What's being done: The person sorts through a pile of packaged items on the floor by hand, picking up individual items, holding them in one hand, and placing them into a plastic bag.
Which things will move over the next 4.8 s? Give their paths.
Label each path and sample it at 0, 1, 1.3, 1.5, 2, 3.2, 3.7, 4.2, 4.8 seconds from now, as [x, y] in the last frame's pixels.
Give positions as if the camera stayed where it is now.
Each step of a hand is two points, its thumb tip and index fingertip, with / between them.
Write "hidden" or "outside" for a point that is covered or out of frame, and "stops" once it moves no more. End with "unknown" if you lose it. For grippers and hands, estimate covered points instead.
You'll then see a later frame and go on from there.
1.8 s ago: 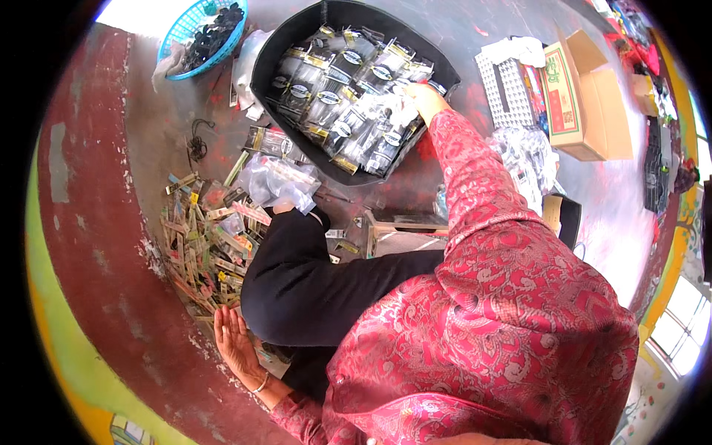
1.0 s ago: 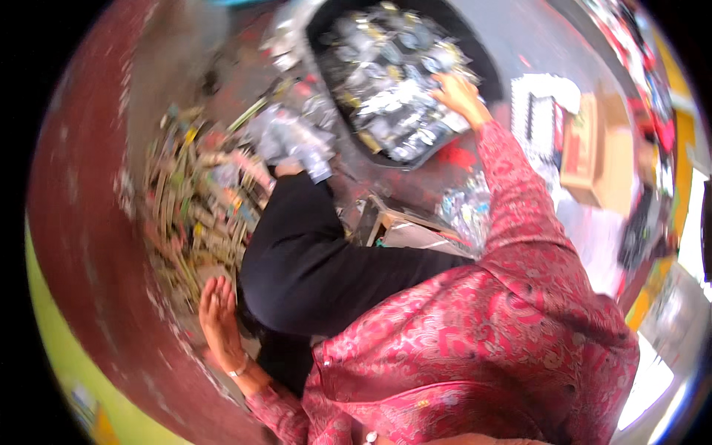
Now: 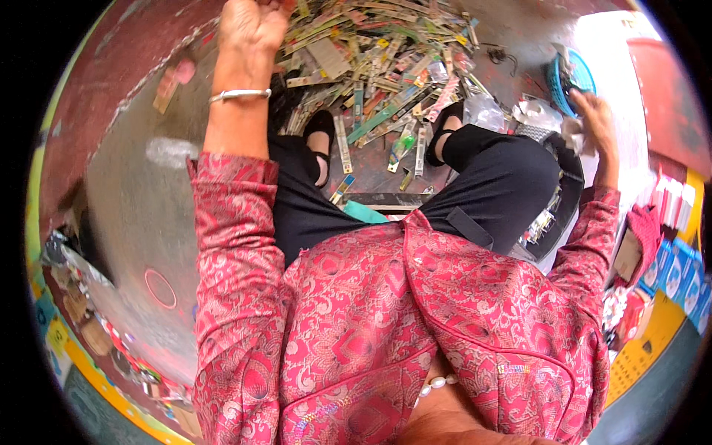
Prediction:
crumpled white rag: [574, 133] hidden hidden hidden [429, 93] hidden hidden [409, 78] hidden
left hand: outside [292, 5]/[301, 3] [305, 8]/[311, 8] [313, 2]/[320, 1] [312, 5]/[318, 4] [326, 9]/[332, 5] [326, 14]/[333, 14] [384, 53]/[373, 59] [370, 30]/[376, 39]
right hand: [571, 94]/[575, 107] [369, 63]/[348, 50] [379, 85]/[378, 79] [398, 93]/[401, 92] [401, 80]/[400, 77] [406, 85]/[401, 76] [398, 83]/[396, 80] [392, 50]/[378, 49] [417, 84]/[415, 82]

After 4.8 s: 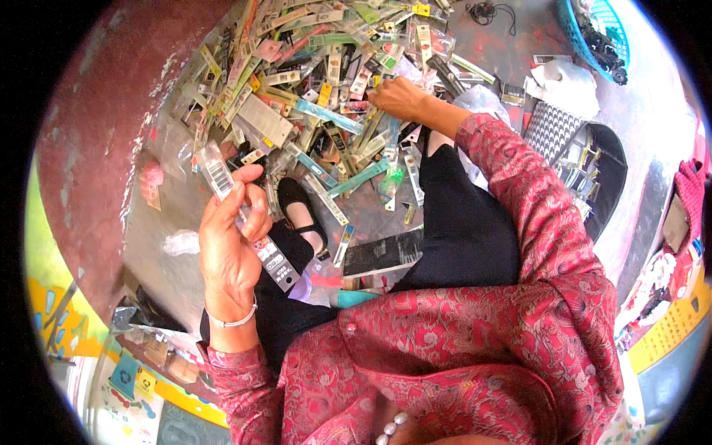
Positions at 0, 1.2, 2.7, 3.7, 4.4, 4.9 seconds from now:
crumpled white rag: hidden [362, 213] [387, 144] [479, 108] hidden hidden
bunch of long narrow packets: [247, 220] [269, 182] [262, 199] [266, 206] stops
left hand: [234, 180]/[256, 168] [245, 160]/[267, 137] [256, 173]/[258, 159] [270, 179]/[273, 168] [276, 181]/[278, 168] [279, 184]/[282, 172]
right hand: [384, 99]/[381, 96] [311, 202]/[319, 209] [349, 125]/[351, 120] [454, 97]/[450, 94] [395, 74]/[394, 71] [420, 96]/[421, 94]

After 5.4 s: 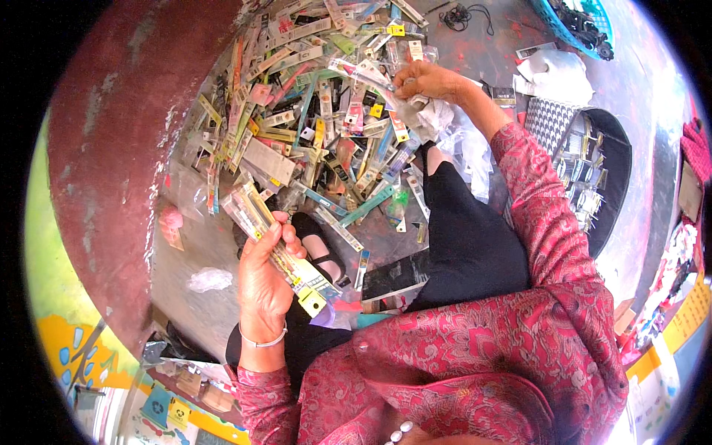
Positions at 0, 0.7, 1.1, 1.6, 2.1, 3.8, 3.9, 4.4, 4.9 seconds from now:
crumpled white rag: [432, 116] [424, 154] [424, 140] hidden hidden [456, 105] [440, 114] [426, 107] [413, 202]
bunch of long narrow packets: [276, 247] [279, 247] [278, 248] [277, 244] [274, 248] [275, 249] [277, 250] [276, 251] [223, 256]
long mint green packet: hidden hidden hidden hidden hidden [412, 75] [397, 88] [392, 84] [298, 161]
white packet with red print: [365, 78] [386, 107] [380, 100] [388, 107] hidden hidden hidden hidden hidden
left hand: [275, 223]/[281, 214] [272, 223]/[277, 213] [275, 227]/[279, 211] [276, 222]/[279, 210] [277, 223]/[279, 212] [278, 231]/[282, 218] [280, 231]/[283, 217] [260, 224]/[272, 211] [216, 227]/[218, 193]
right hand: [401, 96]/[395, 94] [404, 129]/[411, 124] [403, 113]/[405, 108] [439, 80]/[442, 79] [356, 94]/[350, 89] [415, 87]/[420, 78] [406, 100]/[412, 91] [387, 94]/[389, 91] [326, 202]/[331, 156]

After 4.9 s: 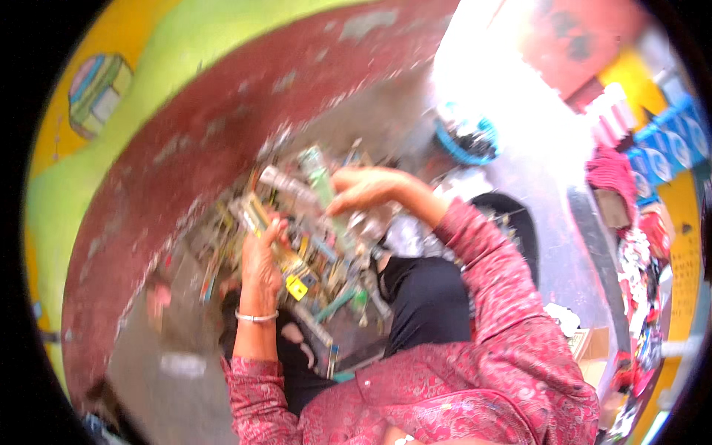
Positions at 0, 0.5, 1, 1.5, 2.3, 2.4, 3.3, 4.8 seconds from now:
crumpled white rag: [373, 220] [370, 243] [369, 242] [388, 228] [367, 248] [368, 249] [357, 255] [359, 255]
bunch of long narrow packets: [270, 243] [276, 225] [277, 239] [302, 232] [292, 239] [292, 240] [281, 246] [277, 252]
long mint green packet: [328, 198] [337, 200] [351, 198] [371, 185] [344, 209] [345, 211] [341, 215] [357, 201]
long clear and white packet: [303, 191] [318, 170] [339, 167] [362, 150] [334, 176] [336, 179] [334, 188] [351, 165]
small clear plastic sleeve: hidden hidden hidden hidden [314, 205] [312, 206] [303, 211] [317, 241]
left hand: [283, 215]/[282, 209] [302, 216]/[301, 214] [295, 218]/[290, 217] [320, 211]/[324, 208] [301, 218]/[299, 208] [301, 218]/[299, 210] [289, 218]/[291, 212] [297, 241]/[298, 232]
right hand: [339, 210]/[338, 205] [338, 210]/[328, 198] [346, 201]/[336, 195] [365, 185]/[356, 180] [335, 211]/[332, 207] [337, 212]/[333, 208] [329, 220]/[328, 215] [335, 216]/[329, 212]

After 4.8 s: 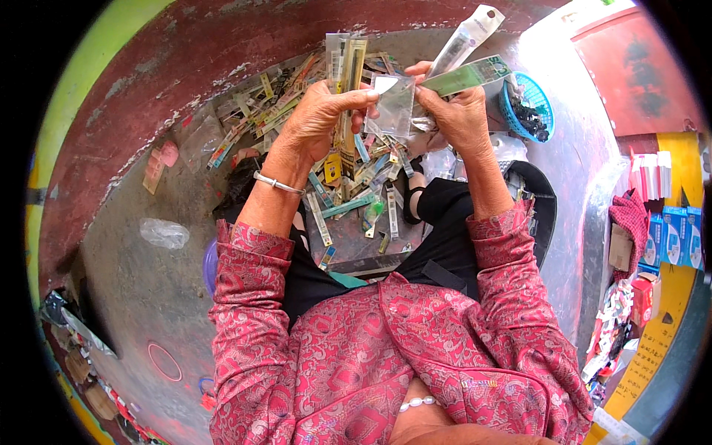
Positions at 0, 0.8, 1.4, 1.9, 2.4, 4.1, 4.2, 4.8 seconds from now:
crumpled white rag: [428, 136] [508, 141] [513, 162] [532, 156] [390, 159] [413, 174] [412, 173] [416, 122]
bunch of long narrow packets: [343, 102] [337, 115] [341, 121] [345, 119] [341, 99] [337, 118] [335, 116] [341, 117]
long mint green packet: [447, 83] [533, 116] hidden hidden [374, 96] [360, 114] [358, 111] [343, 121]
long clear and white packet: [456, 50] [534, 131] [552, 158] [573, 138] [360, 68] [368, 104] [366, 104] [344, 102]
small clear plastic sleeve: [390, 106] [513, 91] [521, 138] hidden hidden hidden hidden hidden
left hand: [375, 94]/[372, 92] [357, 86]/[358, 86] [359, 94]/[358, 94] [362, 90]/[371, 86] [372, 106]/[364, 108] [364, 103]/[365, 93] [366, 103]/[367, 93] [367, 106]/[367, 99]
right hand: [419, 89]/[414, 83] [528, 113]/[527, 112] [532, 150]/[530, 150] [550, 136]/[548, 132] [361, 121]/[358, 124] [360, 131]/[381, 151] [359, 134]/[382, 154] [406, 71]/[404, 82]

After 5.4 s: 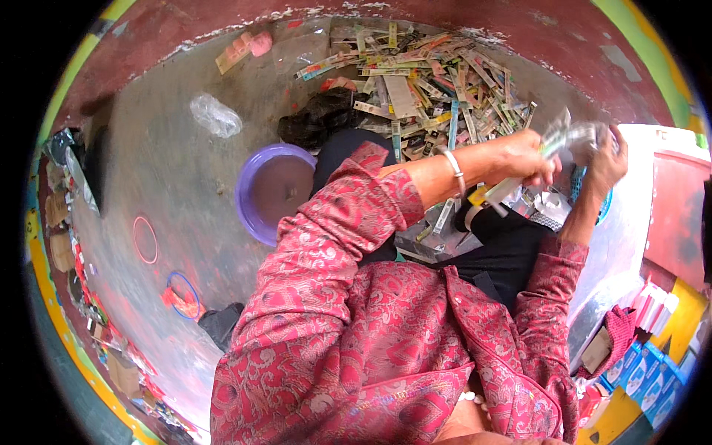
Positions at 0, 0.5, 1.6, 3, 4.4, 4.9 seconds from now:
crumpled white rag: [590, 150] [500, 134] [500, 195] hidden [532, 189] [550, 140]
bunch of long narrow packets: [534, 158] [485, 82] [517, 96] [506, 151] [522, 122] [501, 98]
long mint green packet: [540, 154] [487, 83] [518, 91] hidden hidden hidden
left hand: [549, 167]/[552, 166] [494, 58]/[505, 63] [546, 99]/[555, 104] [523, 156]/[532, 147] [541, 115]/[554, 112] [517, 91]/[528, 98]
right hand: [604, 128]/[606, 121] [508, 117]/[510, 109] [495, 145]/[479, 148] [553, 108]/[558, 100] [527, 133]/[513, 135] [571, 114]/[562, 117]

